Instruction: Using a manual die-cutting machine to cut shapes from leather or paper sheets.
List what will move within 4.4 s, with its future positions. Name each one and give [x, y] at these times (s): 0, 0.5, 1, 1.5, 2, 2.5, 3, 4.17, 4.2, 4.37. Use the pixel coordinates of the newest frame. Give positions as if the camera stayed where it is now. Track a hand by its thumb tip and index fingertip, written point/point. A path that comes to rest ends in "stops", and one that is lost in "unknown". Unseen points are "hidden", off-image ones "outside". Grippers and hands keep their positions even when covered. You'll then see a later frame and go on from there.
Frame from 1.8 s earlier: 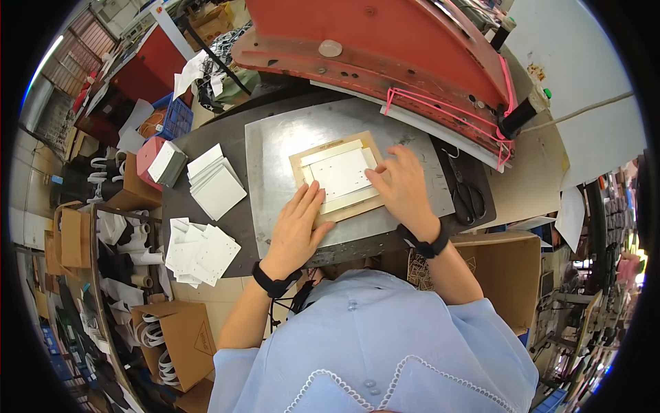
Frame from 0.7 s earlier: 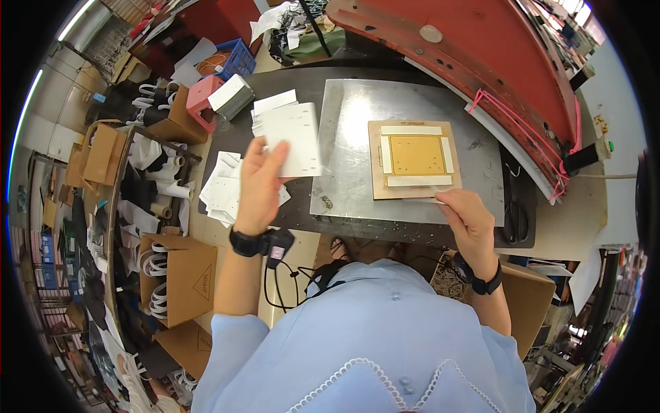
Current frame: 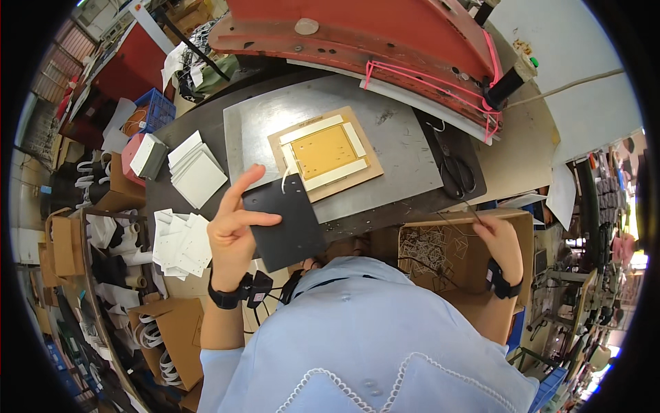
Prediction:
punched card, white on one side and black on the other: [284, 222] [345, 222] [342, 225] [331, 230] [337, 239] [334, 237] [333, 243] [329, 245] [328, 245] [323, 243]
black scissors: [454, 169] [454, 169] [454, 169] [464, 165] [385, 229] [372, 217] [374, 242] [380, 240] [384, 232] [431, 198]
left hand: [263, 225]/[278, 218] [297, 217]/[322, 193] [326, 211]/[330, 199] [316, 209]/[319, 205] [321, 210]/[329, 202] [319, 209]/[327, 206] [321, 212]/[325, 211] [319, 213]/[323, 216] [319, 213]/[322, 216] [310, 211]/[317, 209]
right hand: [478, 223]/[480, 216] [372, 221]/[366, 214] [457, 180]/[459, 160] [469, 183]/[475, 172] [374, 248]/[381, 233] [372, 235]/[388, 218] [364, 260]/[372, 239] [366, 251]/[377, 241] [369, 245]/[381, 237] [418, 201]/[430, 201]

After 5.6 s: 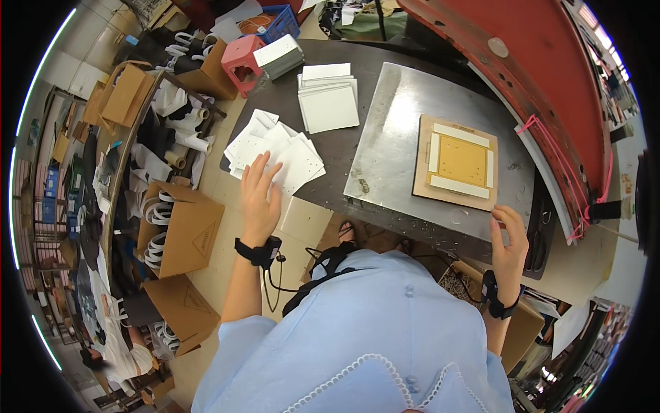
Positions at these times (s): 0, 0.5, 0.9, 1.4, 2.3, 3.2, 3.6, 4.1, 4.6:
left hand: [280, 185]/[280, 166] [288, 168]/[278, 142] [330, 188]/[336, 175] [351, 199]/[359, 193] [394, 231]/[424, 217] unknown
right hand: [495, 222]/[497, 212] [448, 216]/[448, 205] [475, 209]/[478, 198] [503, 278]/[509, 271] [357, 302]/[362, 297] [356, 295]/[355, 289] [378, 301]/[378, 296] [545, 347]/[547, 334] [558, 245]/[556, 230]

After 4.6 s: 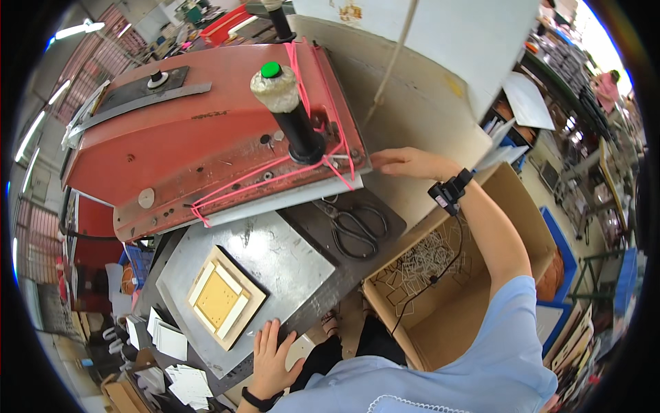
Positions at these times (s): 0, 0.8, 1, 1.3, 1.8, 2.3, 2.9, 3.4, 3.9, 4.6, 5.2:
left hand: [302, 361]/[293, 335] [310, 369]/[299, 346] [309, 369]/[298, 346] [310, 371]/[301, 350] [311, 372]/[300, 351] [301, 373]/[288, 348] outside/[243, 388] [296, 388]/[277, 358] [289, 402]/[269, 376] [291, 396]/[273, 368] [294, 374]/[281, 346]
right hand: [384, 171]/[371, 161] [329, 169]/[318, 163] [325, 161]/[313, 156] [325, 162]/[314, 158] [334, 165]/[323, 164] [341, 173]/[331, 174] [350, 185]/[341, 179] [346, 179]/[339, 174] [311, 148]/[308, 144] [328, 147]/[327, 145] [359, 181]/[357, 173]

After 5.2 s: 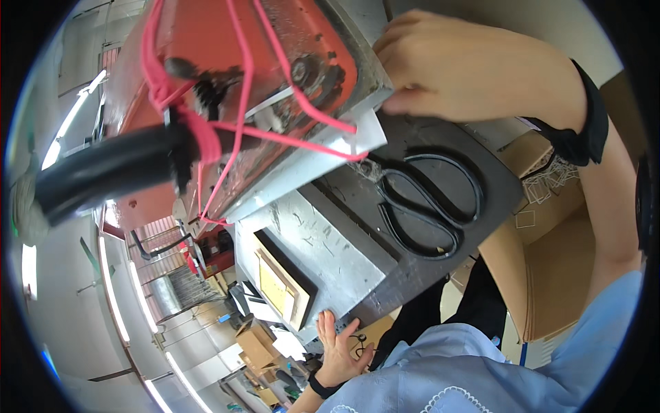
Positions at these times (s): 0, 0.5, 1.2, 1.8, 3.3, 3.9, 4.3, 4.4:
wooden cutting die with yellow pad: [279, 281] [279, 281] [279, 281] [298, 349] [250, 348] [251, 342] [250, 346] [248, 347]
left hand: [371, 346]/[355, 322] [378, 331]/[363, 308] [310, 324]/[292, 311] [314, 367]/[313, 355] [285, 371]/[285, 355] stops
right hand: [398, 102]/[393, 82] [513, 187]/[504, 163] [304, 266]/[307, 243] [336, 354]/[329, 330] [312, 329]/[295, 311] [265, 374]/[247, 372] [279, 374]/[265, 379] [282, 374]/[266, 378]

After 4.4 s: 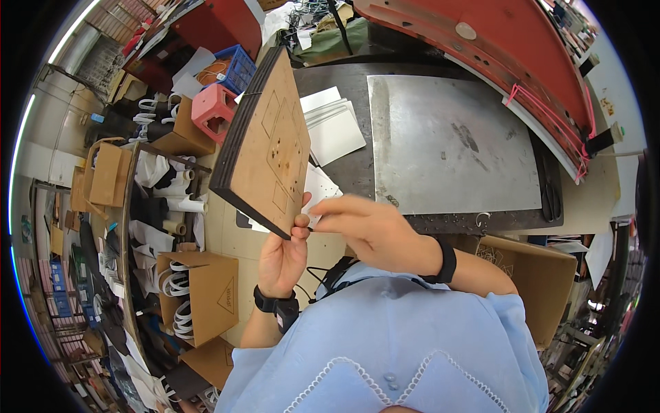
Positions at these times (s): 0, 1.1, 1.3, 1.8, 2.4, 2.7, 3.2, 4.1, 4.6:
wooden cutting die with yellow pad: [266, 142] [266, 146] [282, 146] [285, 147] [288, 145] [277, 140] [395, 147] [460, 128] [472, 141]
left hand: [280, 219]/[302, 198] [289, 225]/[312, 203] [294, 225]/[311, 204] [298, 227]/[314, 205] [295, 226]/[311, 208] [284, 216]/[295, 193] [326, 201]/[333, 186] [396, 153]/[396, 150] [432, 159]/[423, 146]
right hand: [345, 227]/[310, 216] [351, 232]/[316, 201] [351, 221]/[319, 189] [359, 202]/[334, 170] [341, 210]/[320, 169] [365, 238]/[348, 230] [434, 244]/[426, 214] [435, 268]/[417, 251] [495, 186]/[506, 159]

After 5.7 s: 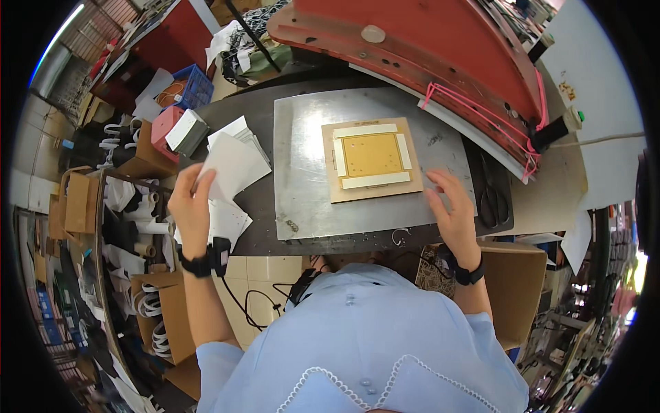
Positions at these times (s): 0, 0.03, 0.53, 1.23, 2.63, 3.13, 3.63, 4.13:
blank white sheet: [231, 165] [239, 171] [401, 173] [373, 155] [372, 147] [372, 147] [372, 147] hidden
red swing arm of the cutting press: [433, 50] [433, 50] [433, 50] [433, 50] [425, 42] [429, 37] [441, 70] [400, 112]
left hand: [215, 174]/[210, 169] [218, 176]/[214, 169] [336, 192]/[334, 167] [347, 178]/[348, 151] [343, 202]/[333, 168] [359, 198]/[346, 162] [427, 263]/[444, 225] [241, 280]/[329, 224]
right hand: [428, 195]/[427, 178] [428, 196]/[426, 180] [425, 183]/[418, 183] [396, 154]/[394, 153] [554, 116]/[558, 109] [554, 124]/[560, 115] [517, 210]/[542, 177] [583, 148]/[564, 122]

